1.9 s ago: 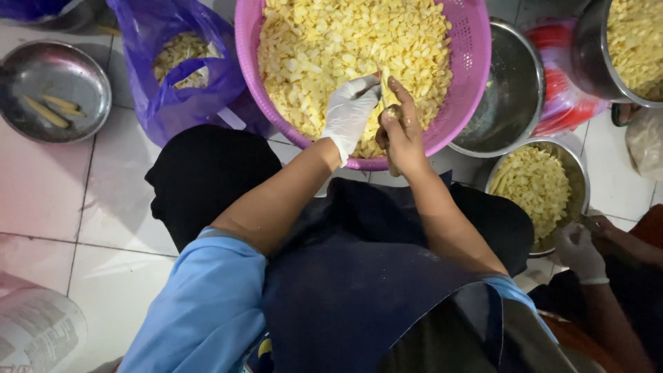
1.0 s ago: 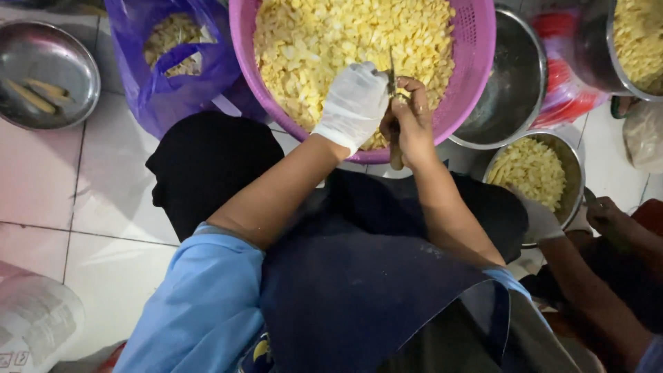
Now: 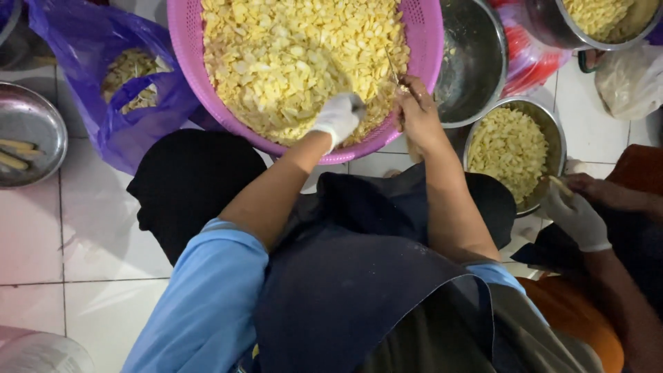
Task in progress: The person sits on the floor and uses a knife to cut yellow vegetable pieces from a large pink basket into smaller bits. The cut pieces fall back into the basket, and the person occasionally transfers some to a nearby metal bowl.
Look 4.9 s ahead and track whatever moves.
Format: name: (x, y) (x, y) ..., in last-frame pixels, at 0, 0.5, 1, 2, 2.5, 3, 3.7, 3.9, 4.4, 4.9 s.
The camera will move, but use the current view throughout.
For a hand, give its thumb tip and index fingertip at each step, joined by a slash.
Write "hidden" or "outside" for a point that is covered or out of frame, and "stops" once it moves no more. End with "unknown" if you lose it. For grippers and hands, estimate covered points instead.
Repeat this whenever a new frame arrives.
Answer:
small knife with wooden handle: (402, 99) (348, 97) (353, 86) (322, 79) (323, 87) (327, 99) (402, 104) (440, 88) (442, 98) (395, 90)
shallow steel bowl: (10, 135) (10, 135) (10, 135) (34, 150) (47, 154) stops
bunch of baby corn: (13, 153) (13, 153) (13, 153) (13, 153) (25, 155) (24, 156) outside (292, 51) (391, 83) (347, 97)
left hand: (364, 115)/(361, 110) (340, 71)/(338, 68) (284, 75)/(279, 57) (112, 142)/(109, 154) (88, 160)/(55, 168) (82, 170)/(64, 163) (66, 49)/(83, 37) (289, 116)/(321, 83) (379, 104)/(376, 99) (365, 105)/(362, 85)
right hand: (403, 96)/(394, 84) (352, 97)/(349, 73) (351, 74)/(353, 51) (317, 78)/(326, 67) (315, 85)/(323, 73) (318, 96)/(329, 83) (405, 103)/(401, 77) (442, 89)/(445, 67) (440, 95)/(442, 77) (383, 85)/(381, 85)

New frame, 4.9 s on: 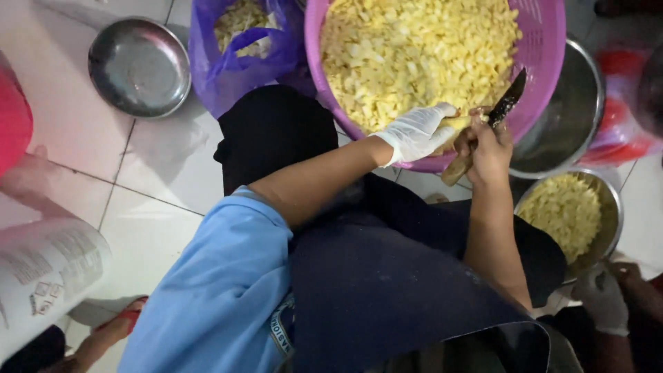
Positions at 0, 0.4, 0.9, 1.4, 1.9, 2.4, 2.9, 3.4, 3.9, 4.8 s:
small knife with wooden handle: (485, 127) (443, 128) (446, 114) (445, 113) (444, 114) (444, 114) (457, 104) (440, 116) (450, 116) (443, 109)
bunch of baby corn: (456, 122) (424, 105) (462, 94) (461, 97) (463, 95) (456, 98) (470, 95) (451, 104) (459, 99) (460, 95)
left hand: (453, 132)/(456, 111) (438, 94)/(445, 87) (436, 97)/(449, 84) (425, 101)/(436, 90) (432, 96)/(445, 88) (432, 92)/(440, 94) (430, 95)/(438, 94) (429, 93)/(434, 96) (429, 87)/(441, 88) (425, 87)/(437, 87)
right hand: (475, 119)/(473, 117) (451, 112)/(454, 87) (450, 111)/(461, 80) (449, 113)/(456, 83) (455, 107)/(460, 75) (437, 123)/(447, 84) (454, 113)/(459, 81) (447, 123)/(452, 90) (451, 124)/(459, 84) (447, 115)/(456, 84)

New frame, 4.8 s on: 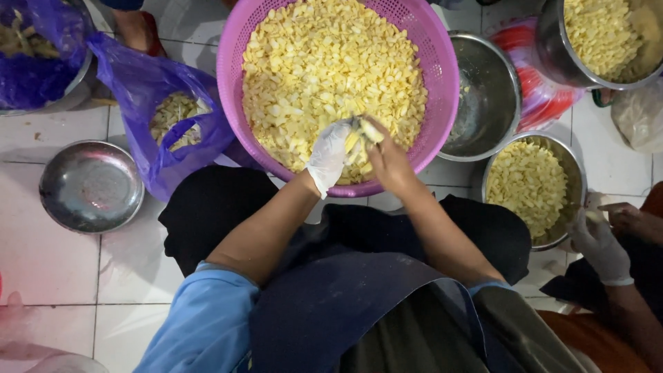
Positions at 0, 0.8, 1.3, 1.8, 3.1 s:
small knife with wooden handle: (367, 138) (472, 122) (458, 143) (377, 154) (371, 147)
left hand: (347, 122)/(358, 118) (369, 118)/(374, 115) (401, 143)/(409, 138) (361, 134)/(361, 123) (344, 130)/(350, 123)
right hand: (371, 142)/(368, 114) (485, 110)/(489, 92) (471, 125)/(464, 106) (383, 135)/(376, 148) (370, 129)/(366, 116)

